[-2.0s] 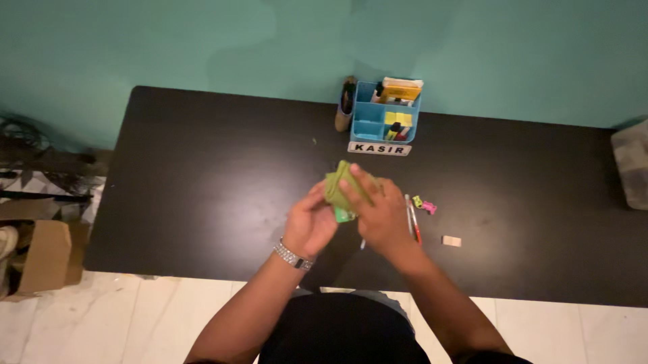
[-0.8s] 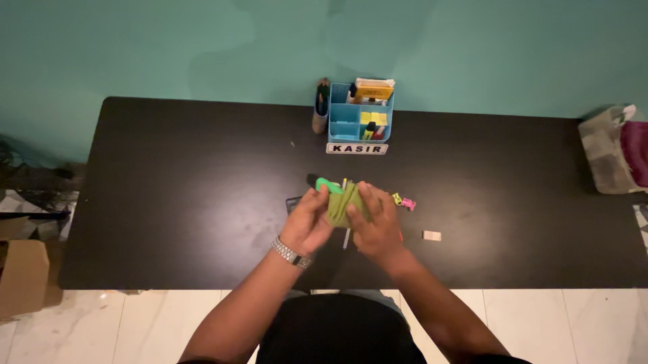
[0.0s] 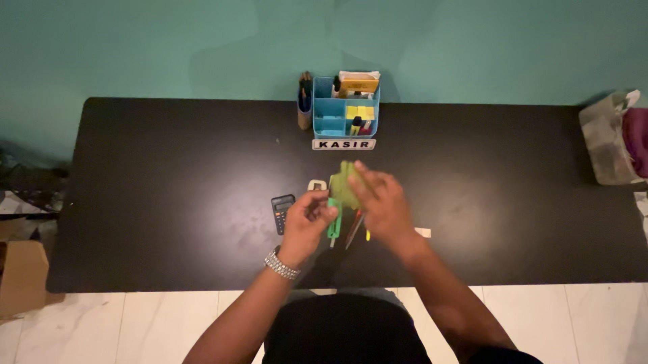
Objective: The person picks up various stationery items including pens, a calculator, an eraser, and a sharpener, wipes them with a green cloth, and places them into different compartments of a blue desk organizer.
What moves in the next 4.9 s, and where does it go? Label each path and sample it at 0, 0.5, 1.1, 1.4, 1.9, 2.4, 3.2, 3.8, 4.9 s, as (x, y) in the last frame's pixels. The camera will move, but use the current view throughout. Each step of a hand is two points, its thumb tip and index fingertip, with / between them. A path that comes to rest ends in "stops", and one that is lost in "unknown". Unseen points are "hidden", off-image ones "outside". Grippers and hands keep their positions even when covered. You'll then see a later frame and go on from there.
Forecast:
green cloth: (346, 184) (408, 172) stops
green highlighter with black cap: (333, 215) (319, 203) (352, 128) (355, 127) (357, 129) stops
yellow highlighter with black cap: (355, 125) (355, 125) (355, 125) (365, 133) (364, 131) (363, 131) (365, 133) (382, 127) (402, 141)
left hand: (335, 211)/(331, 196) (319, 205)/(315, 195) (351, 131)/(346, 115) (354, 127)/(351, 113) (352, 130)/(351, 117) (349, 134)/(353, 122) (348, 136)/(352, 124) stops
right hand: (365, 198)/(351, 176) (414, 183)/(421, 171) (390, 146)/(394, 138) (369, 137)/(367, 122) (367, 132)/(365, 123) (369, 130)/(365, 123) (369, 134)/(368, 126) (377, 124)/(377, 116) (365, 134)/(365, 130)

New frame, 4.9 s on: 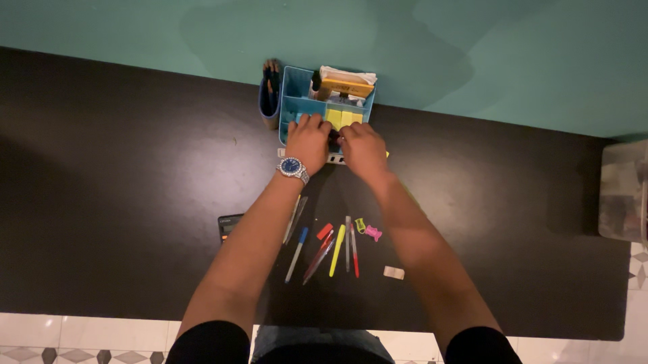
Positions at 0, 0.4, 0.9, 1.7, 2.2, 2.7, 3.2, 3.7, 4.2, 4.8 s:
yellow highlighter with black cap: (386, 154) (383, 156) (352, 132) (350, 140) stops
left hand: (323, 139)/(328, 132) (325, 142)/(327, 132) (326, 140)/(331, 127) (332, 142)/(337, 137) (336, 146)/(339, 137) (325, 145)/(327, 135) (326, 140)/(328, 129) (327, 137)/(331, 132) (324, 133)/(329, 124) (334, 141)/(333, 138)
right hand: (341, 141)/(342, 136) (337, 145)/(339, 140) (360, 127)/(358, 114) (355, 140)/(353, 130) stops

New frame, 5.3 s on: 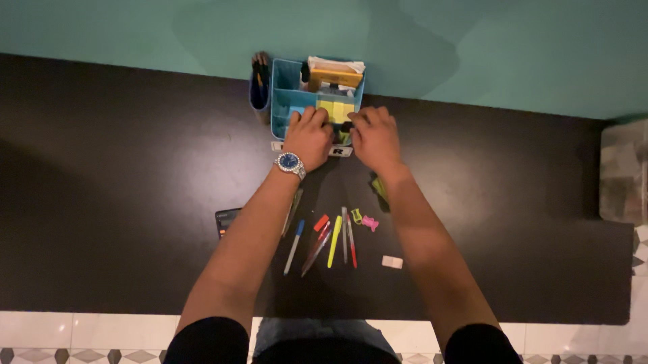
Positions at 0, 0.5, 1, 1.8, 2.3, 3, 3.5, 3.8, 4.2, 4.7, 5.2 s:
green cloth: (379, 188) (379, 188) (379, 188) (379, 188) (379, 188) (395, 185) (332, 226) (326, 231) (320, 233) (305, 240) (297, 261)
yellow highlighter with black cap: (344, 131) (345, 148) stops
pale pink eraser: (392, 262) (392, 262) (382, 258) (347, 239) (318, 253) (314, 256) (309, 258) (295, 259) (290, 271) (285, 270) hidden
left hand: (328, 139)/(326, 136) (305, 192)/(303, 187) (288, 275)/(280, 253) (272, 293)/(268, 269) (298, 263)/(299, 248) (305, 238)/(309, 237) (304, 237)/(311, 229) (288, 234)/(300, 230) (284, 242)/(298, 239) (282, 250)/(289, 232) (285, 246)/(295, 234)
right hand: (353, 132)/(349, 116) (370, 223)/(370, 211) (385, 258)/(382, 241) (360, 231)/(357, 219) (333, 239)/(329, 228) (399, 190)/(415, 173) (357, 236)/(347, 219) (348, 243)/(330, 229) (346, 244)/(327, 227) (335, 250)/(315, 231) (331, 261)/(305, 247)

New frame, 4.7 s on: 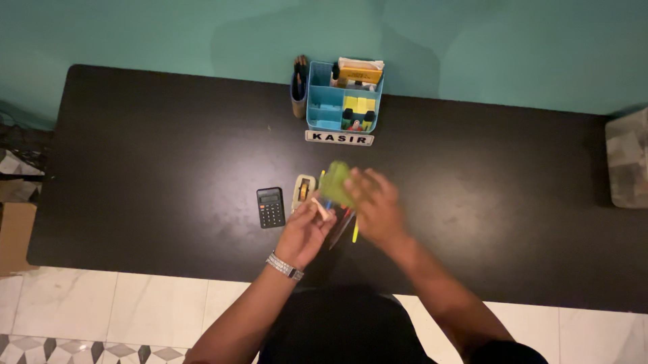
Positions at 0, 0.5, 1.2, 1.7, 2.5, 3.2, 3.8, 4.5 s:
green cloth: (338, 183) (330, 205) (334, 213) (345, 199) (340, 206) (334, 216) (351, 186) (389, 185)
pale pink eraser: (320, 209) hidden hidden (337, 226) (330, 226) (329, 215) (328, 206) (322, 168)
left hand: (314, 207)/(319, 193) (314, 210)/(322, 202) (325, 219)/(329, 205) (332, 224)/(332, 210) (324, 216)/(325, 201) (319, 209)/(320, 200) (316, 203)/(316, 203) (308, 162)/(318, 158)
right hand: (360, 204)/(344, 183) (356, 218)/(335, 201) (360, 224)/(341, 207) (368, 217)/(352, 197) (362, 218)/(348, 203) (363, 224)/(348, 205) (372, 203)/(361, 184) (380, 180)/(378, 154)

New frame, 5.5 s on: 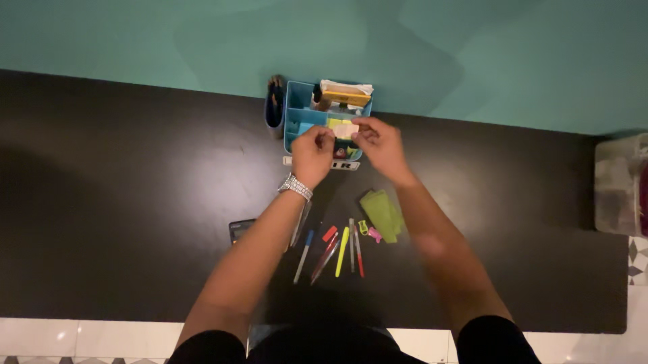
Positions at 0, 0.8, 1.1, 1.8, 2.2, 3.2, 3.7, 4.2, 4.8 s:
pale pink eraser: (345, 131) (346, 117) (345, 121) (344, 125) (343, 125) (343, 122) (347, 125) stops
pen with red cap: (358, 253) (358, 253) (358, 253) (358, 253) (358, 253) (358, 253) (358, 253) (353, 229) (329, 242)
left hand: (330, 135)/(331, 133) (320, 125)/(321, 115) (317, 138)/(317, 134) (344, 228)/(346, 226) (342, 235)/(345, 233) (321, 175)/(318, 158) (304, 213)/(304, 201) (311, 258)/(308, 249) (333, 252)/(330, 247)
right hand: (354, 136)/(355, 121) (354, 127)/(353, 117) (359, 125)/(357, 125) (358, 125)/(357, 125) (359, 125)/(354, 124) (350, 124)/(347, 120) (364, 160)/(368, 157) (351, 247)/(355, 249) (336, 260)/(337, 255)

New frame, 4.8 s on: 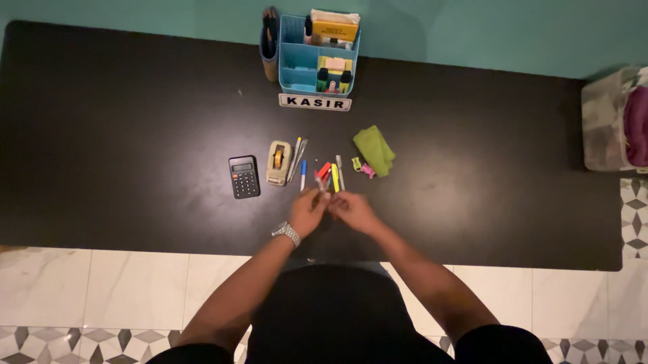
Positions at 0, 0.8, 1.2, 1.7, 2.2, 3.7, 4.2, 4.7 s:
green cloth: (375, 150) (371, 146) (369, 150) (369, 151) (378, 144) (325, 136) (323, 145) (334, 143)
pen with red cap: (323, 189) (298, 189) (299, 183) hidden hidden hidden hidden hidden
small red-orange sharpener: (324, 170) (324, 170) (324, 170) (324, 164) (325, 159) (304, 162) (321, 179) (304, 176)
left hand: (327, 196)/(324, 193) (296, 201)/(293, 196) (295, 200)/(295, 198) (326, 184)/(327, 173) (321, 171)/(320, 162) (307, 168)/(312, 161) (321, 178)/(325, 174) (304, 176)/(310, 178)
right hand: (330, 208)/(332, 204) (367, 169)/(370, 154) (367, 171)/(373, 150) (367, 170)/(377, 152) (372, 159)/(386, 140) (334, 160)/(331, 124) (335, 174)/(317, 143) (339, 168)/(329, 145)

